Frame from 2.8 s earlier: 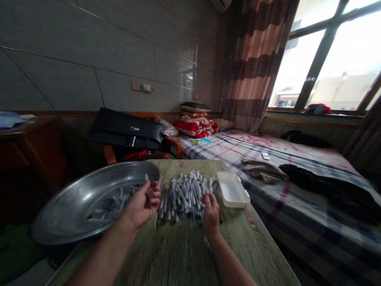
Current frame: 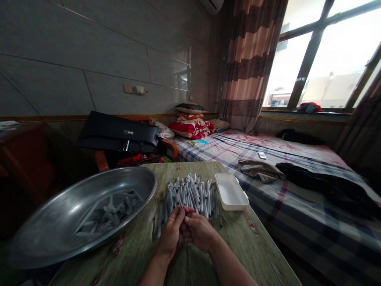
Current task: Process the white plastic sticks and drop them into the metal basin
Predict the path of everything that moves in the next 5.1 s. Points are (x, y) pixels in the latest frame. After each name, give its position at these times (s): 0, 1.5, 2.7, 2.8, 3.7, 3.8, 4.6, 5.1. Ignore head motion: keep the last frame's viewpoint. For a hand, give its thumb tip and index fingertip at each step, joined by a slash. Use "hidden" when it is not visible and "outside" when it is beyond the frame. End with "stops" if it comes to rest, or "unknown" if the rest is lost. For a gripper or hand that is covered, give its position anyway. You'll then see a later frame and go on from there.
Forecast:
white plastic stick: hidden hidden hidden hidden hidden hidden (178, 221) (172, 228)
right hand: (184, 218)/(182, 217) (180, 216)/(179, 225) (180, 216)/(183, 228) (181, 216)/(184, 228) (180, 220)/(183, 225) (180, 221)/(184, 225) (180, 219)/(177, 231) (192, 210)/(189, 207)

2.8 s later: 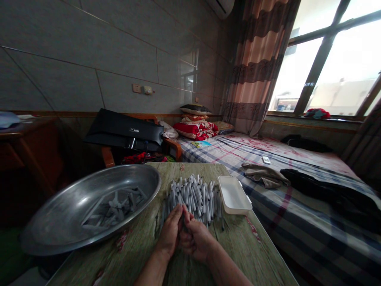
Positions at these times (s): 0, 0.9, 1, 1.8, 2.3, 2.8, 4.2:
white plastic stick: hidden hidden hidden (180, 221) (174, 228) (175, 211) (172, 209)
left hand: (182, 205)/(185, 214) (183, 206)/(185, 214) (183, 206)/(184, 216) (175, 203)/(177, 207) (183, 214)/(184, 209) (185, 210)/(186, 209) (181, 207)/(182, 211)
right hand: (183, 216)/(186, 228) (183, 220)/(185, 225) (182, 221)/(186, 225) (183, 219)/(179, 231) (194, 211)/(191, 208) (195, 208)/(197, 212) (188, 212)/(187, 221)

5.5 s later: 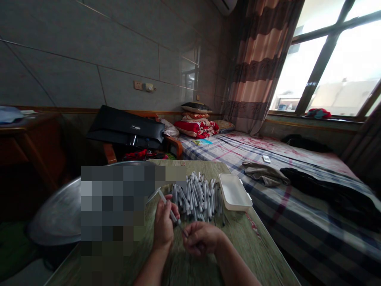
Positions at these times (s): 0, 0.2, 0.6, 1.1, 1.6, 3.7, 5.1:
white plastic stick: (169, 207) (169, 206) (171, 206) (179, 221) hidden hidden (176, 203)
thin metal rod tool: (184, 232) (186, 237) (186, 231) hidden hidden hidden (190, 215)
left hand: (170, 200)/(172, 198) (171, 201)/(173, 198) (175, 205)/(173, 200) (181, 203)/(180, 210) (195, 214)/(195, 212) (191, 202)/(192, 200) (178, 198)/(179, 198)
right hand: (188, 245)/(188, 243) (191, 255)/(192, 253) (186, 249)/(187, 253) (192, 207)/(192, 212) (191, 212)/(186, 212) (190, 216)/(185, 208) (191, 218)/(187, 215)

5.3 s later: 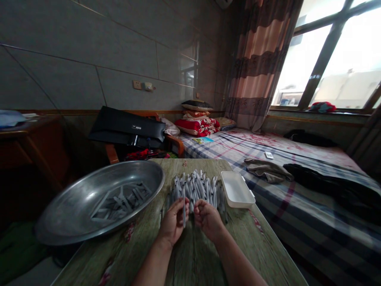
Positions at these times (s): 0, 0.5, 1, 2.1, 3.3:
white plastic stick: (184, 212) (184, 206) (182, 198) stops
right hand: (200, 213)/(197, 206) (201, 200)/(204, 205) (201, 197)/(197, 209) (194, 206)/(194, 211) (191, 211)/(193, 212)

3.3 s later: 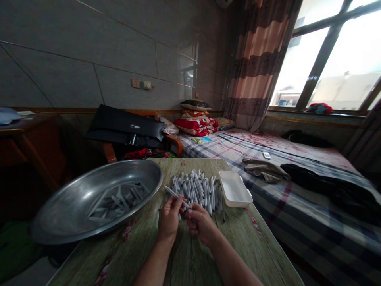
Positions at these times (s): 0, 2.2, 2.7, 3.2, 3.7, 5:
white plastic stick: (178, 198) (194, 216) (190, 214) (126, 182) hidden hidden
left hand: (183, 197)/(183, 198) (195, 209)/(196, 205) (190, 205)/(191, 204) (133, 188)/(134, 186) unknown
right hand: (189, 210)/(191, 211) (195, 202)/(193, 204) (214, 194)/(208, 195) (212, 194)/(209, 193) (209, 196)/(208, 194) (199, 201)/(199, 197)

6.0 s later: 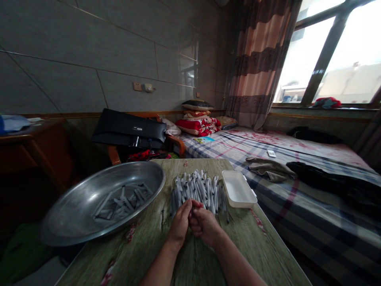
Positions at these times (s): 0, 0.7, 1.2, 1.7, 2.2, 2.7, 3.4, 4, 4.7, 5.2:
white plastic stick: hidden hidden (176, 205) (180, 223) (180, 203) (178, 201) stops
left hand: (192, 200)/(198, 205) (189, 198)/(191, 209) (177, 197)/(181, 197) (189, 210)/(191, 210) (186, 201)/(188, 202) (184, 200)/(186, 202) stops
right hand: (192, 211)/(192, 215) (188, 208)/(192, 219) (192, 219)/(189, 215) (200, 200)/(199, 206) (199, 200)/(197, 207) (194, 206)/(195, 209) (191, 209)/(193, 213) (194, 204)/(192, 212) (190, 208)/(192, 216) (189, 213)/(193, 211)

